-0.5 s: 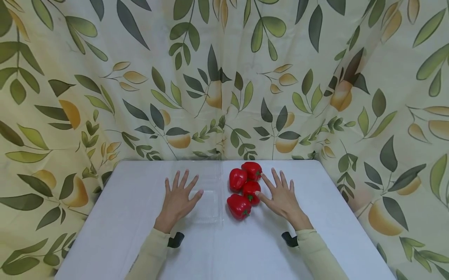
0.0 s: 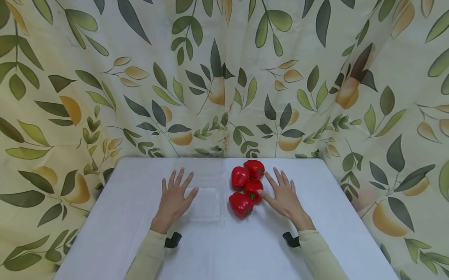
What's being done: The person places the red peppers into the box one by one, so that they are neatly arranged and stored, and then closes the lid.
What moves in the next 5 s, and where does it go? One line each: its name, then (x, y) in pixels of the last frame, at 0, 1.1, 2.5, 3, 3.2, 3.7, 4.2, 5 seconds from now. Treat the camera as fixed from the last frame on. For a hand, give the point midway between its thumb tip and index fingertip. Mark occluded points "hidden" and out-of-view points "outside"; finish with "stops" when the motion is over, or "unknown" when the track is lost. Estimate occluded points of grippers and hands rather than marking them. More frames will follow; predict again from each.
left hand: (203, 181) (188, 185) (178, 194) (177, 198) stops
right hand: (270, 182) (269, 184) (264, 192) (265, 194) (264, 196) (257, 201) (251, 206) (248, 206)

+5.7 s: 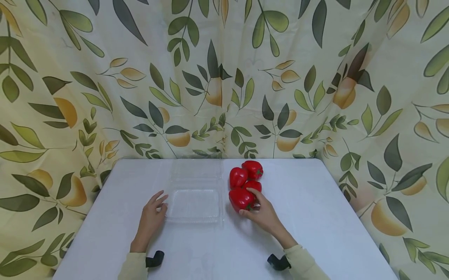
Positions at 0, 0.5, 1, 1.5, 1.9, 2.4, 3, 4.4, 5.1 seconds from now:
red bell pepper: (242, 199) (237, 192) (225, 190) (215, 190) (206, 192) (199, 194) (194, 193) (185, 192) (182, 191)
right hand: (251, 200) (245, 193) (234, 191) (225, 189) (218, 190) (211, 191) (206, 190) (197, 189) (197, 190)

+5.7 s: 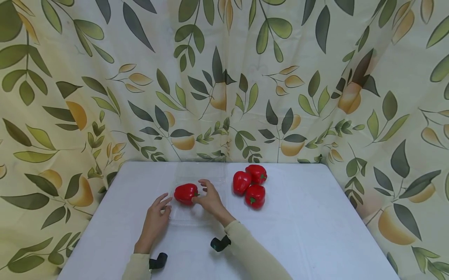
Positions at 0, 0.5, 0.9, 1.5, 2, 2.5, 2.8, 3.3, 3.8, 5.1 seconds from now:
right hand: (203, 189) (206, 186) (208, 185) (218, 185) (228, 185) (239, 188) (246, 191) (258, 187) (266, 185) (267, 188)

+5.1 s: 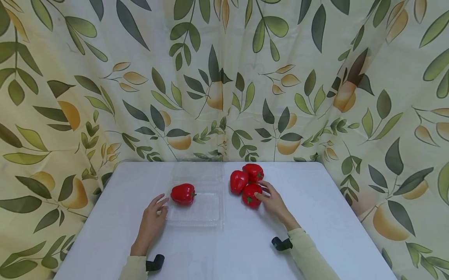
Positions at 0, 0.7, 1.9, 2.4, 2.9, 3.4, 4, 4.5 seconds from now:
red bell pepper: (253, 195) (251, 197) (256, 200) (258, 201) (260, 203) (260, 204) (260, 204) (261, 199)
right hand: (264, 187) (262, 191) (267, 195) (267, 197) (267, 198) (268, 201) (269, 200) (269, 195)

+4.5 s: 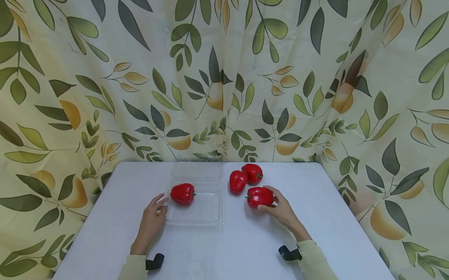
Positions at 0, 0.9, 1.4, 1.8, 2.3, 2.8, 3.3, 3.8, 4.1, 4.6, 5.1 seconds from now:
red bell pepper: (260, 198) (260, 189) (255, 188) (248, 189) (236, 190) (226, 191) (214, 195) (208, 198) (206, 198) (203, 200) (198, 201)
right hand: (269, 195) (269, 187) (263, 187) (256, 188) (244, 189) (235, 189) (224, 194) (217, 196) (216, 197) (214, 198) (209, 199)

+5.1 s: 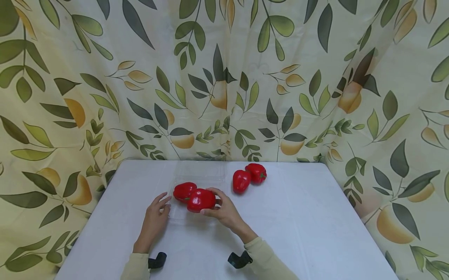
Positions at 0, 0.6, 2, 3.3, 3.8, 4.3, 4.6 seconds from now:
red bell pepper: (201, 201) (193, 204) (185, 207) stops
right hand: (212, 198) (204, 202) (196, 206) (195, 207) (197, 207) (197, 208) (199, 204)

